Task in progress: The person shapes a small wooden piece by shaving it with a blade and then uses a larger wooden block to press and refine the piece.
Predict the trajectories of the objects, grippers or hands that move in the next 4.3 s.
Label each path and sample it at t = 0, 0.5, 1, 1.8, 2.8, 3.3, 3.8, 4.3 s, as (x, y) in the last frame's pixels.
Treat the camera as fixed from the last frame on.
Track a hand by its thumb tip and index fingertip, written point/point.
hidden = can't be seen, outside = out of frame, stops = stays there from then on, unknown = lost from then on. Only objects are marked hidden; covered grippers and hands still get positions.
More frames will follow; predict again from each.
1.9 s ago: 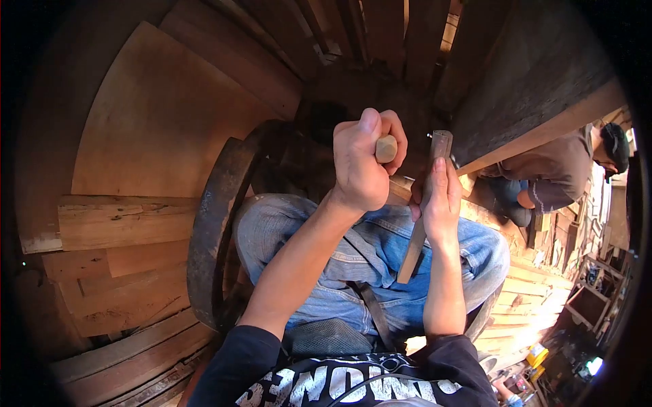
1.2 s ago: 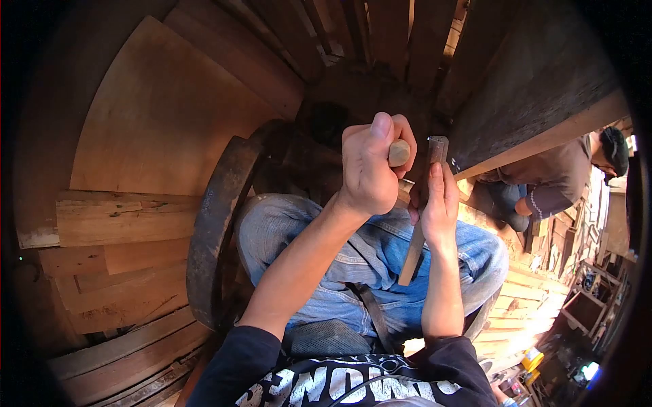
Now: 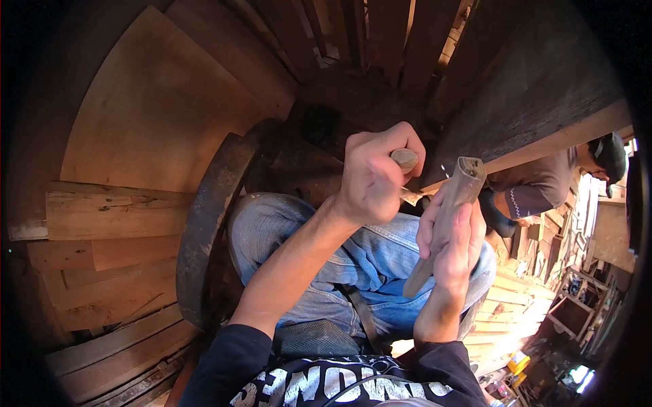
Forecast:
small tapered wooden piece: (404, 161) (409, 153) (416, 155) (418, 162) (422, 163) (417, 158) stops
long wooden block wrapped in sandpaper: (446, 222) (431, 234) (431, 249) (429, 251) (433, 253) (429, 250) stops
left hand: (395, 171)/(404, 164) (388, 113)/(407, 160) (395, 118)/(412, 168) (402, 124)/(416, 168) (406, 128)/(417, 164) (403, 125)/(413, 168) (397, 122)/(416, 169) (398, 121)/(415, 162)
right hand: (467, 201)/(440, 194) (436, 187)/(420, 206) (450, 190)/(419, 200) (444, 187)/(423, 197) (446, 188)/(428, 196) (445, 182)/(423, 194) (444, 173)/(417, 186) (439, 179)/(419, 191)

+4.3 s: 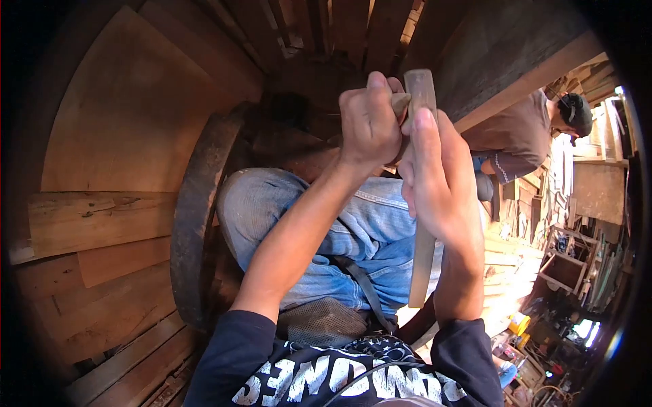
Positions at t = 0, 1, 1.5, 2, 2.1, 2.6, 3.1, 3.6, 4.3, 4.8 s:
small tapered wooden piece: (399, 103) (384, 97) (383, 92) (380, 90) (385, 91) (383, 88) (383, 86) (377, 81) (381, 81) (382, 79)
long wooden block wrapped in sandpaper: (423, 184) (415, 196) (414, 190) (411, 191) (416, 187) (417, 190) (415, 192) (411, 189) (414, 175) (415, 172)
left hand: (379, 75)/(397, 113) (366, 67)/(381, 103) (366, 63)/(384, 100) (367, 61)/(381, 92) (366, 65)/(384, 97) (368, 65)/(381, 92) (364, 59)/(383, 93) (361, 56)/(376, 95) (357, 60)/(380, 94) (358, 60)/(385, 97)
right hand: (424, 114)/(406, 133) (405, 122)/(401, 146) (408, 115)/(398, 144) (406, 116)/(394, 143) (409, 104)/(397, 129) (410, 105)/(394, 129) (407, 108)/(400, 136) (403, 93)/(396, 122) (400, 92)/(388, 128) (403, 86)/(392, 128)

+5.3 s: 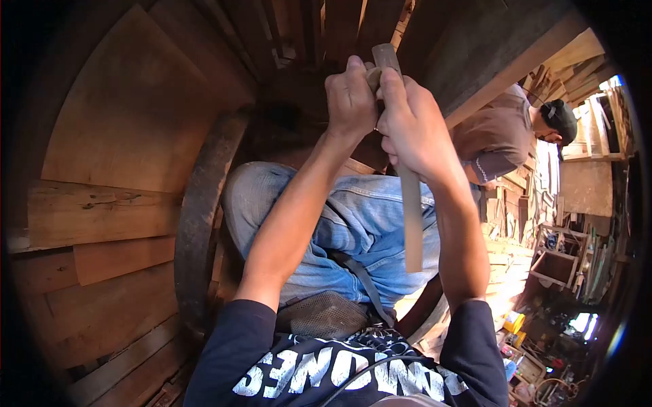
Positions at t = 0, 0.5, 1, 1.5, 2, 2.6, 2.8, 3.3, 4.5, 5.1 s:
small tapered wooden piece: (373, 78) (373, 79) (356, 64) (365, 69) (374, 77) (369, 74) (373, 76) (375, 80) (378, 77) (375, 82)
left hand: (355, 61)/(372, 95) (355, 58)/(370, 92) (341, 44)/(358, 76) (350, 49)/(367, 82) (354, 56)/(373, 91) (353, 54)/(373, 89) (356, 57)/(374, 90) (362, 64)/(375, 89) stops

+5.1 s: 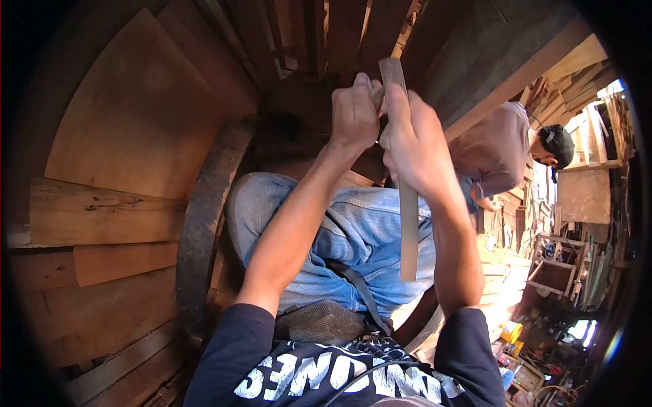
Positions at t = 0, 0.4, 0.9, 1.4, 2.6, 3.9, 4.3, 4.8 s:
small tapered wooden piece: (377, 96) (376, 92) (371, 92) (394, 115) (412, 109) (411, 108) (418, 107) (409, 110)
long wooden block wrapped in sandpaper: (405, 168) (403, 174) (401, 176) (428, 117) (446, 117) (448, 117) (444, 120) (430, 125)
left hand: (367, 75)/(377, 101) (364, 74)/(372, 105) (362, 77)/(368, 104) (373, 56)/(372, 69) unknown
right hand: (395, 89)/(389, 116) (396, 99)/(388, 127) (390, 108)/(383, 129) (397, 99)/(403, 91) (408, 106)/(416, 102) (410, 107)/(419, 115) (408, 113)/(417, 109) (393, 122)/(405, 104)

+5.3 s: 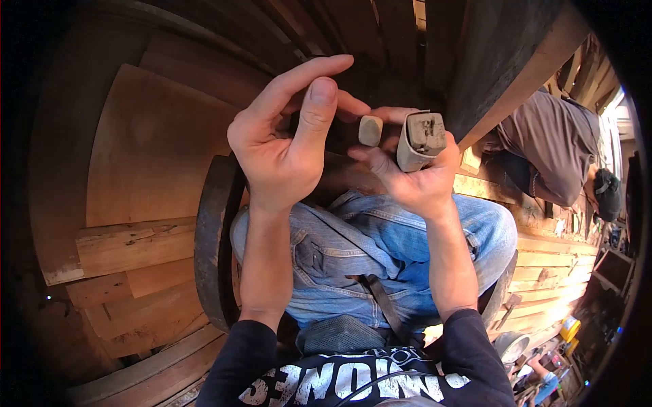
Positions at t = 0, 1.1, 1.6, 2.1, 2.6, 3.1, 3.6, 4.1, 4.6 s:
small tapered wooden piece: (370, 131) (376, 131) (360, 121) (355, 134) (357, 137) (371, 116) (370, 115) (366, 126) (368, 118)
long wooden block wrapped in sandpaper: (418, 146) (421, 144) (416, 146) (412, 149) (413, 148) (418, 142) (402, 142) stops
left hand: (332, 83)/(348, 68) (366, 118)/(367, 86) (372, 128)/(378, 106) (341, 101)/(366, 107) (358, 128)/(365, 110) (375, 129)/(365, 93) (367, 117)/(364, 92) (307, 98)/(307, 82) (366, 129)/(366, 98)
right hand: (356, 156)/(370, 124) (360, 151)/(375, 124) (356, 153)/(373, 128) (355, 154)/(369, 125) (354, 157)/(368, 128) (365, 142)/(386, 112) (353, 147)/(371, 123) stops

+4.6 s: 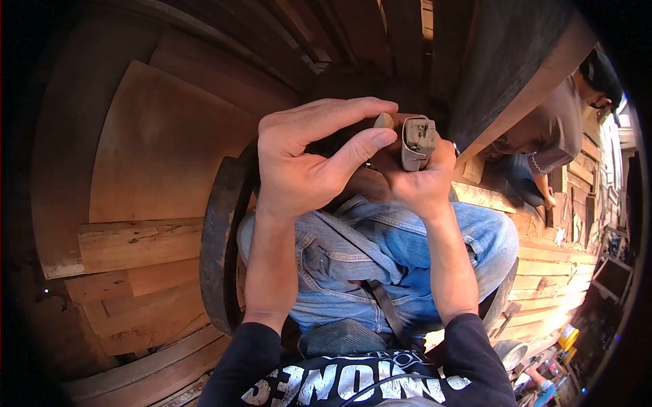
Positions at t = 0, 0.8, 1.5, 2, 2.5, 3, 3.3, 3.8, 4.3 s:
small tapered wooden piece: (383, 124) (381, 134) (381, 134) (382, 133) (390, 154) (385, 169) (381, 164) (388, 195) (419, 212)
long wooden block wrapped in sandpaper: (417, 147) (413, 151) (413, 151) (413, 150) (433, 154) (457, 218) (435, 234) (418, 242) (433, 249)
left hand: (383, 134)/(384, 104) (378, 133)/(391, 114) (380, 135)/(393, 113) (383, 136)/(390, 111) (413, 184)/(402, 136) (427, 178)/(397, 182) (413, 148)/(391, 170) (412, 178)/(385, 189) (433, 213)/(426, 200)

